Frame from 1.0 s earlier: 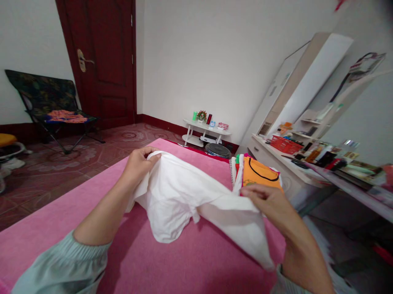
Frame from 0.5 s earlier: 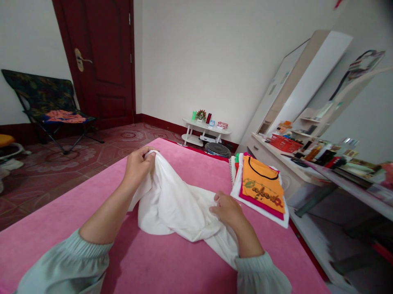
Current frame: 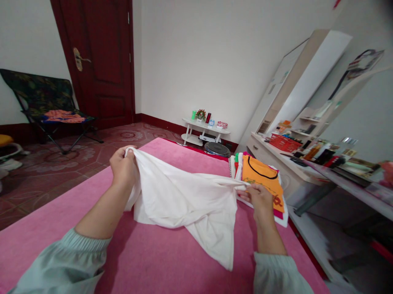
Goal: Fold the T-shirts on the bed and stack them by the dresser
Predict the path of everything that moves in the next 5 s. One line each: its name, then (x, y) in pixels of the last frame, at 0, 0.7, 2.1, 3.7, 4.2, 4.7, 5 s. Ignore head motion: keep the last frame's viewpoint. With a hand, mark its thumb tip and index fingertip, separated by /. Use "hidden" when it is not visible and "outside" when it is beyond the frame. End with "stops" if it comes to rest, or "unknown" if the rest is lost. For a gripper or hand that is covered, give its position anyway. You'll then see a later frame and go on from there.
plain white T-shirt: (184, 200) (183, 197) (189, 202) (133, 152) (138, 167) stops
orange T-shirt with black trim: (262, 177) (262, 177) (262, 177) (262, 177) (231, 186) (180, 199) (148, 225)
left hand: (133, 151)/(136, 147) (155, 166)/(155, 160) (191, 198)/(194, 189) (143, 182)/(143, 163) (151, 186)/(151, 174) (143, 177)/(146, 168) (152, 198)/(155, 184)
right hand: (246, 186)/(249, 187) (213, 205)/(215, 203) (231, 182)/(237, 177) (233, 165)/(235, 162) unknown

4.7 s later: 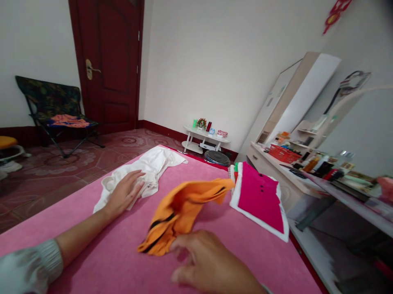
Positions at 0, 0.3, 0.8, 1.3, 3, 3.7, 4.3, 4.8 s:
orange T-shirt with black trim: (181, 208) (149, 234) (166, 234) (188, 230) (220, 237) (185, 250) (166, 185) (159, 161)
left hand: (144, 184)/(147, 175) (151, 206)/(155, 192) (167, 229)/(171, 204) (156, 216)/(163, 210) (166, 236)/(172, 242) (162, 265)/(174, 211) unknown
right hand: (180, 251)/(177, 247) (192, 220)/(189, 216) (195, 217)/(198, 217) (256, 196)/(258, 197) (275, 193)/(274, 194) (200, 238)/(197, 235) (219, 208)/(218, 208) (220, 211)/(220, 209)

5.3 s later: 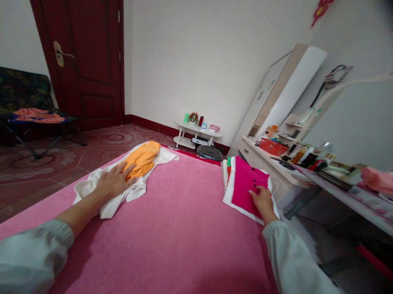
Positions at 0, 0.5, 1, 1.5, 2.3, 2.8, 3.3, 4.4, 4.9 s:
magenta buttoned T-shirt: (251, 186) (225, 181) (158, 216) (142, 232) (147, 236) (157, 242) (198, 221) (133, 233) (126, 161)
left hand: (135, 177)/(133, 166) (134, 175)/(132, 165) (150, 216)/(159, 199) (179, 273)/(187, 275) (138, 245)/(157, 232) (151, 253)/(163, 235) (114, 204)/(108, 205) unknown
right hand: (252, 188)/(258, 189) (204, 215)/(201, 212) (196, 220)/(191, 217) (180, 238)/(176, 217) (213, 208)/(210, 209) (224, 208)/(213, 205) (296, 201)/(303, 202) (208, 192)/(207, 194) (228, 177)/(232, 171)

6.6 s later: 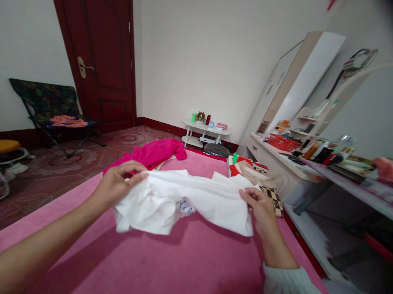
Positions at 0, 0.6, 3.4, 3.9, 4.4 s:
white T-shirt with blue print: (187, 200) (204, 210) (174, 228) (150, 152) (142, 165)
left hand: (146, 174)/(144, 177) (174, 220)/(181, 209) (141, 244)/(154, 239) (143, 164)/(149, 151) (149, 175)/(150, 164)
right hand: (238, 193)/(243, 194) (225, 212)/(223, 209) (218, 231)/(214, 206) (214, 153)/(217, 142) (244, 177)/(249, 181)

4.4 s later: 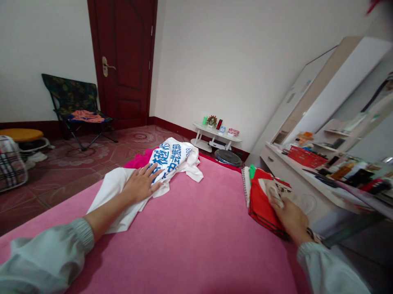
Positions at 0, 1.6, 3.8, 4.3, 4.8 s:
white T-shirt with blue print: (157, 171) (123, 212) stops
red and beige checkered shirt: (273, 203) (203, 227) (174, 181) (167, 160) (171, 165)
green buttoned T-shirt: (252, 171) (252, 171) (252, 171) (269, 193) (269, 197)
left hand: (162, 182)/(163, 170) (198, 293)/(205, 279) unknown
right hand: (268, 197)/(272, 201) (248, 228)/(248, 220) (221, 175)/(218, 171) (252, 194)/(254, 189) (272, 199)/(278, 202)

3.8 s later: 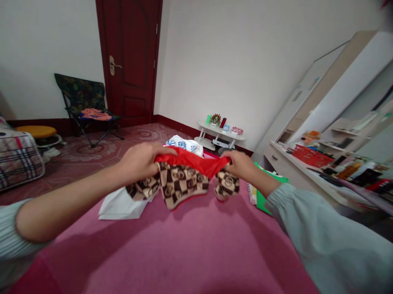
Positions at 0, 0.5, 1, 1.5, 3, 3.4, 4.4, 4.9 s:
red and beige checkered shirt: (184, 173) (177, 155) (178, 158) stops
green buttoned T-shirt: (265, 192) (271, 189) (272, 194) (211, 235) (223, 236) (218, 231) (234, 217) (203, 238)
right hand: (226, 171)/(224, 167) (255, 190)/(257, 186) (275, 195)/(281, 199) (227, 237)/(225, 240) outside/(260, 264) (270, 242)/(269, 248) (320, 214)/(325, 214) (248, 245)/(246, 210)

